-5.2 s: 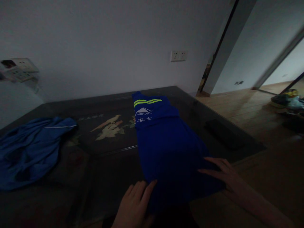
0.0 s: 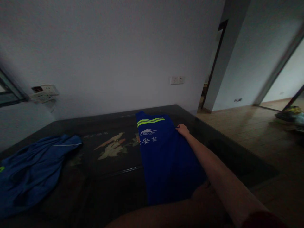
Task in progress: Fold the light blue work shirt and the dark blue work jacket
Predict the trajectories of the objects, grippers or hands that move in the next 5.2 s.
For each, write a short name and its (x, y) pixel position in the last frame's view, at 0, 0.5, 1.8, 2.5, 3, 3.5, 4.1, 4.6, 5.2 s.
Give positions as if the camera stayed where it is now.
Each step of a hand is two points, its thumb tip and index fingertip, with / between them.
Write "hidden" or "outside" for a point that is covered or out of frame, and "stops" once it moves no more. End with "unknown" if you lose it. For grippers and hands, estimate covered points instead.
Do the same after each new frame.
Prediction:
dark blue work jacket with reflective stripe: (169, 158) (170, 160) (164, 168) (163, 159) (163, 156) (161, 156) (158, 157) (157, 156) (155, 153)
left hand: outside/(245, 198) (195, 217)/(206, 207) (142, 192)/(155, 185) (147, 133)/(148, 128) (145, 136)/(146, 131) (131, 124)/(128, 122) (135, 121)/(135, 122) (135, 120)/(135, 121) (136, 120)/(137, 119)
right hand: (176, 128)/(177, 129) (183, 134)/(184, 127) (196, 198)/(187, 179) (161, 129)/(162, 125) (160, 131)/(160, 127) (145, 118)/(144, 119) (137, 121)/(139, 119) (138, 120)/(139, 120) (140, 120)/(138, 120)

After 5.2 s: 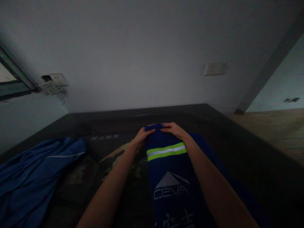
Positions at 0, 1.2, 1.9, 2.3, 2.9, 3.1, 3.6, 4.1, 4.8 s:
dark blue work jacket with reflective stripe: (187, 195) (188, 199) (188, 201) (188, 202) (190, 204) (189, 205) (190, 206) (189, 207) (187, 202)
left hand: (156, 130)/(156, 125) (155, 126)/(153, 125) (153, 126)/(151, 127) (154, 127)/(152, 126) (157, 133)/(160, 127) (157, 134)/(160, 128) (157, 129)/(156, 128) (156, 125)/(156, 124) (146, 127)/(143, 122)
right hand: (161, 130)/(158, 128) (160, 126)/(162, 126) (162, 123)/(164, 127) (163, 134)/(164, 128) (164, 135)/(162, 130) (165, 135)/(164, 131) (165, 134)/(165, 132) (160, 128)/(158, 123) (158, 126)/(159, 128)

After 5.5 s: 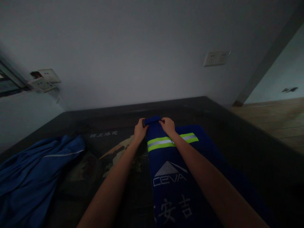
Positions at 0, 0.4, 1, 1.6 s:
dark blue work jacket with reflective stripe: (187, 190) (187, 190) (190, 196) (199, 204)
left hand: (147, 127)/(145, 120) (154, 129)/(152, 122) (155, 131)/(152, 124) (147, 134)/(145, 135)
right hand: (160, 121)/(161, 122) (158, 124)/(154, 119) (157, 127)/(154, 122) (204, 134)/(207, 134)

